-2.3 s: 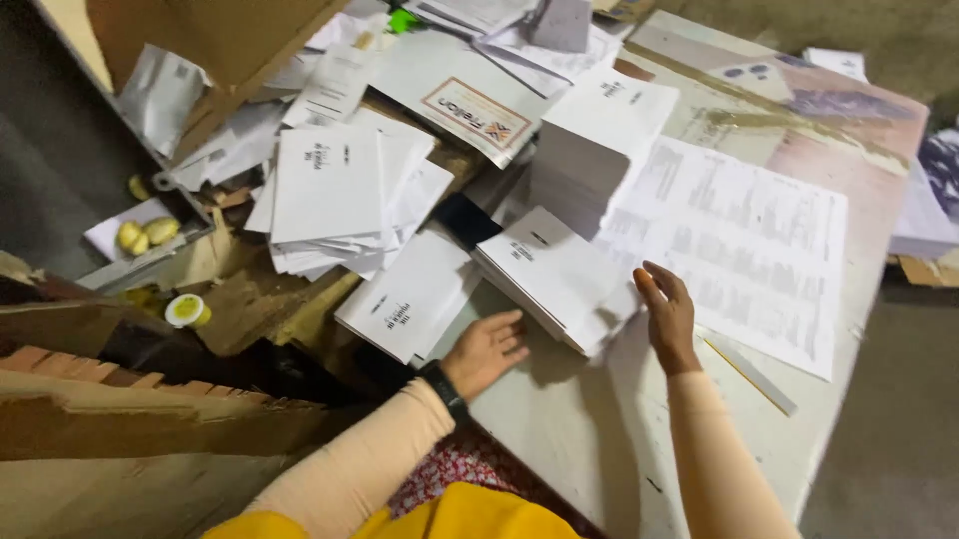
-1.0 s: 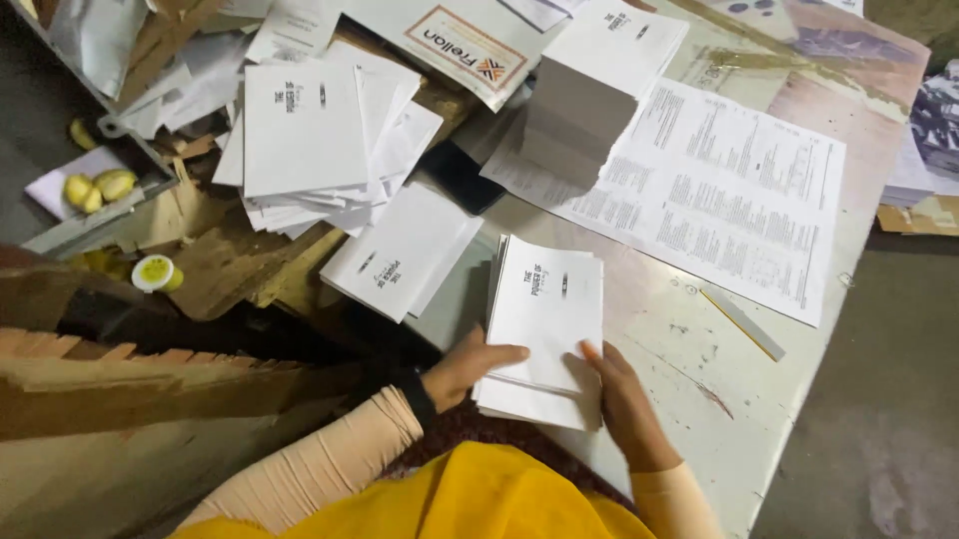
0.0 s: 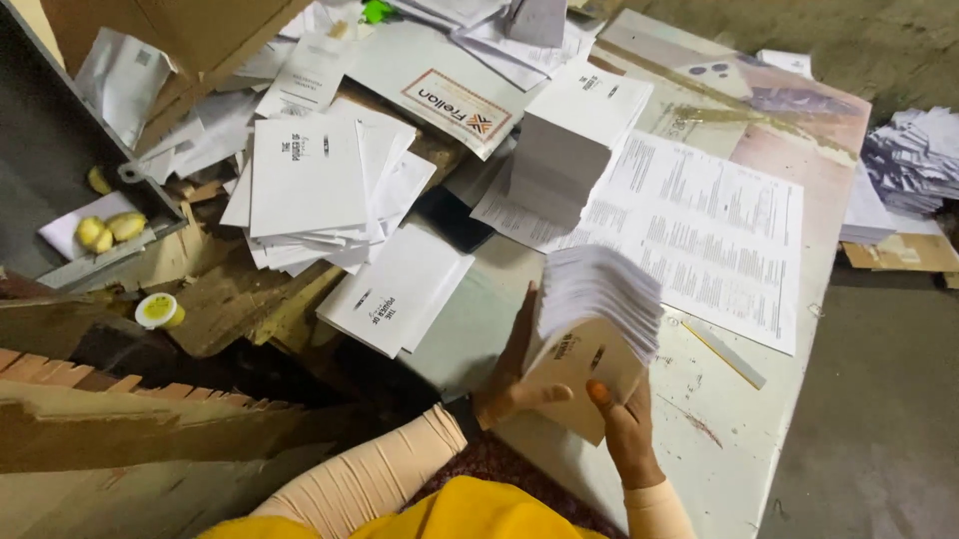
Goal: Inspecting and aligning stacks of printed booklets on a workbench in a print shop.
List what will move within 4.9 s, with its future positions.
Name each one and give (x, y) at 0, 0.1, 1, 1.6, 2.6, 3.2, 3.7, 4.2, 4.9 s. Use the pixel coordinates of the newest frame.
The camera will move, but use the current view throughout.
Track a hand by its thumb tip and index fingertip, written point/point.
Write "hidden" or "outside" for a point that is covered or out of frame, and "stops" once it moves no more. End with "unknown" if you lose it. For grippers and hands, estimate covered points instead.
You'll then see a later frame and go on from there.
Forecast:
thick stack of white folded booklets: (595, 338) (606, 330) (592, 362) (604, 359) (591, 372) (592, 375) (592, 372) (589, 379) (577, 361)
left hand: (568, 382)/(525, 282) (566, 394)/(527, 282) (552, 413)/(519, 312) (561, 408)/(530, 307) (546, 428)/(518, 316) (543, 434)/(516, 316) (550, 428)/(507, 315) (547, 450)/(510, 325) (538, 388)/(519, 303)
right hand: (598, 380)/(609, 343) (605, 390)/(615, 358) (600, 416)/(601, 399) (598, 414)/(610, 386) (568, 435)/(665, 308) (624, 453)/(696, 307) (629, 480)/(622, 387) (586, 448)/(612, 384) (578, 395)/(619, 364)

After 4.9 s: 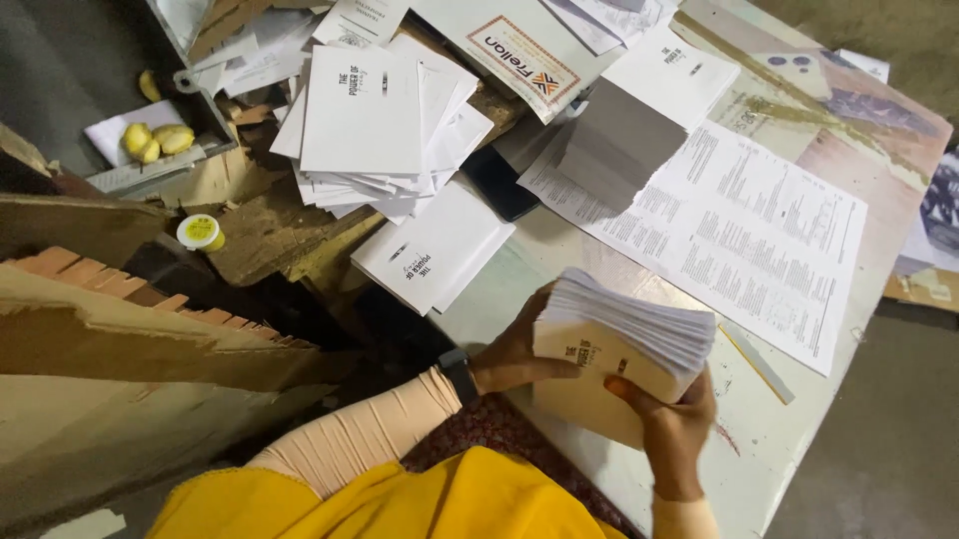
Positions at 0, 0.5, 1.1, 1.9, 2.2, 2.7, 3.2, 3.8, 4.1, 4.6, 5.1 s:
thick stack of white folded booklets: (619, 350) (591, 354) (619, 344) (628, 340) (610, 372) (602, 389) (610, 387) (596, 384) (656, 357) (641, 354) (653, 361)
left hand: (577, 371)/(571, 282) (549, 383)/(561, 288) (551, 354)/(564, 286) (598, 350)/(561, 302) (596, 365)/(545, 309) (573, 367)/(535, 328) (584, 356)/(555, 313) (587, 346)/(552, 299) (609, 348)/(592, 275) (588, 366)/(577, 271) (592, 373)/(583, 287)
right hand: (612, 384)/(659, 361) (609, 414)/(635, 326) (636, 381)/(681, 375) (633, 365)/(661, 345) (633, 378)/(654, 381) (619, 398)/(651, 396) (622, 384)/(660, 380) (623, 411)/(657, 375) (668, 414)/(717, 387) (644, 409)/(665, 379) (652, 417)/(684, 387)

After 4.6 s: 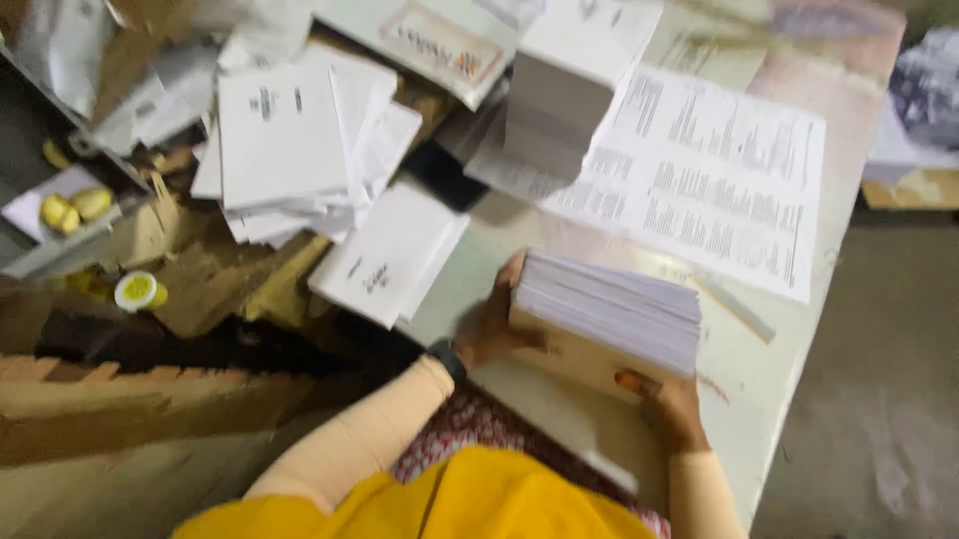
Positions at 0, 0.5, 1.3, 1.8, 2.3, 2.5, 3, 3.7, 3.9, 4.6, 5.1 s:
thick stack of white folded booklets: (604, 322) (615, 326) (613, 328) (616, 316) (607, 331) (602, 332) (592, 325) (590, 324) (587, 324) stops
left hand: (549, 346)/(525, 253) (553, 352)/(531, 268) (562, 359)/(533, 246) (566, 332)/(537, 237) (546, 368)/(525, 255) (543, 366)/(534, 266) (541, 364)/(529, 271) (541, 361)/(527, 268) (541, 358)/(528, 269) (535, 366)/(515, 262) (535, 360)/(518, 260)
right hand: (618, 375)/(636, 340) (628, 381)/(655, 344) (628, 380)/(694, 303) (631, 362)/(654, 329) (632, 395)/(694, 307) (648, 402)/(712, 301) (523, 372)/(552, 292) (508, 365)/(536, 279) (508, 365)/(537, 280) (598, 335)/(551, 307) (573, 338)/(547, 328)

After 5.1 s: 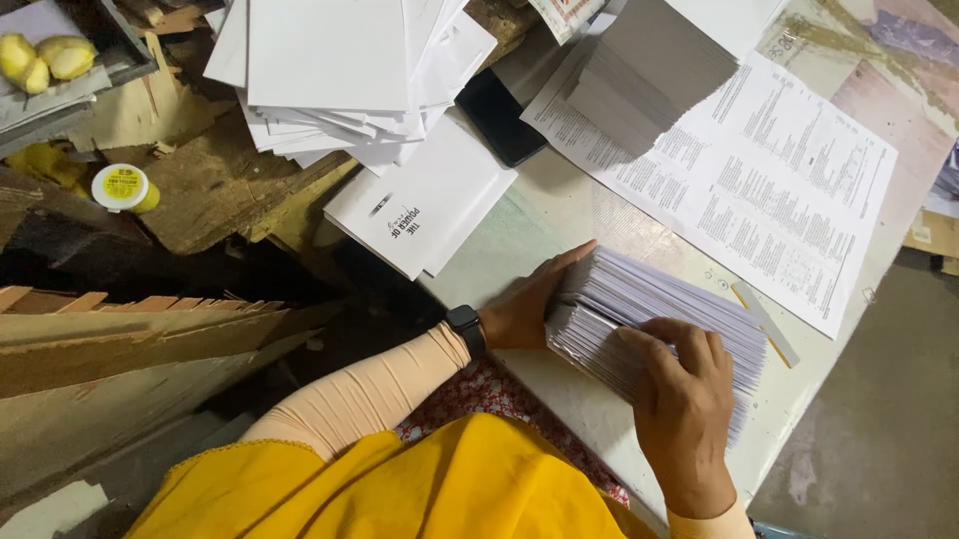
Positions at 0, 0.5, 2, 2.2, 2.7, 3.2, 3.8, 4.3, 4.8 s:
left hand: (582, 353)/(587, 241) (586, 350)/(590, 239) (582, 349)/(587, 239) (583, 349)/(587, 237) (585, 343)/(584, 238) (583, 341)/(584, 240) (585, 338)/(588, 239) (584, 337)/(586, 237) (579, 334)/(583, 244)
right hand: (651, 351)/(625, 334) (647, 336)/(638, 322) (682, 348)/(649, 339) (662, 328)/(638, 325) (647, 342)/(621, 334) (634, 350)/(614, 329) (673, 347)/(640, 337) (650, 358)/(628, 348) (639, 352)/(626, 336)

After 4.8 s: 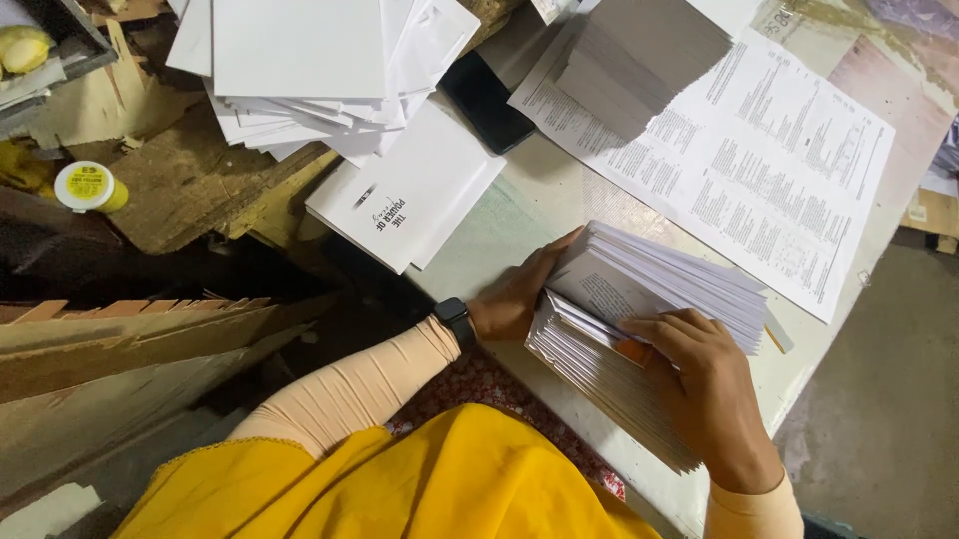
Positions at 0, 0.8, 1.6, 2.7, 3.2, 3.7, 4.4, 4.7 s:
single white folded booklet: hidden hidden (636, 329) (676, 308) (647, 311) (648, 313) (652, 324) (652, 328)
left hand: (570, 325)/(572, 234) (573, 326)/(574, 236) (545, 299)/(576, 235) (537, 299)/(567, 236) (561, 304)/(576, 239) (541, 293)/(570, 239) (560, 298)/(575, 236) (570, 304)/(577, 234)
right hand: (630, 344)/(617, 328) (658, 326)/(628, 315) (715, 344)/(703, 348) (780, 346)/(767, 352) (726, 354)/(715, 352) (740, 345)/(736, 341) (735, 418)/(734, 392) (738, 397)/(735, 387)

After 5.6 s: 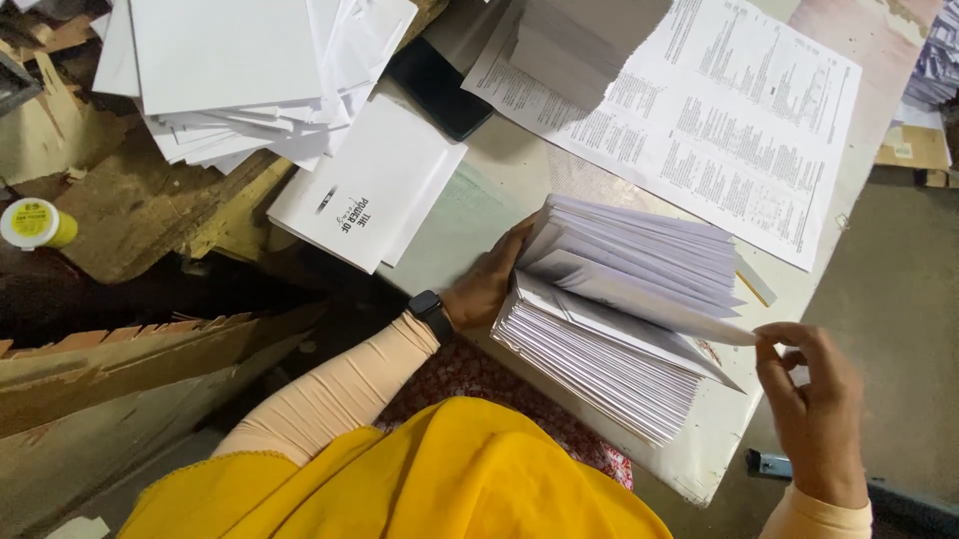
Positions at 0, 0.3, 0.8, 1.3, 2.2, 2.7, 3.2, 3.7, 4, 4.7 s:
thick stack of white folded booklets: (614, 317) (613, 319) (612, 319) (610, 318) (601, 321) (597, 319) (598, 311) (602, 315) (604, 305) (573, 291)
single white folded booklet: (629, 307) (628, 311) (637, 296) (633, 281) (662, 280) (725, 273) (740, 306) (751, 304) (751, 304) hidden
left hand: (538, 289)/(536, 218) (517, 279)/(533, 218) (537, 296)/(533, 218) (532, 284)/(526, 204) (548, 312)/(564, 256) (548, 303)/(562, 251) (546, 305)/(561, 251) (554, 274)/(572, 252) (540, 298)/(562, 308) (546, 310)/(563, 319)
right hand: (767, 352)/(761, 339) (734, 378)/(726, 351) (748, 340)/(748, 326) (742, 332)/(726, 327) (762, 326)/(768, 315) (816, 332)/(818, 327) (775, 367)/(805, 365) (645, 283)/(680, 239) (650, 249)/(663, 251) (589, 217)/(609, 232)

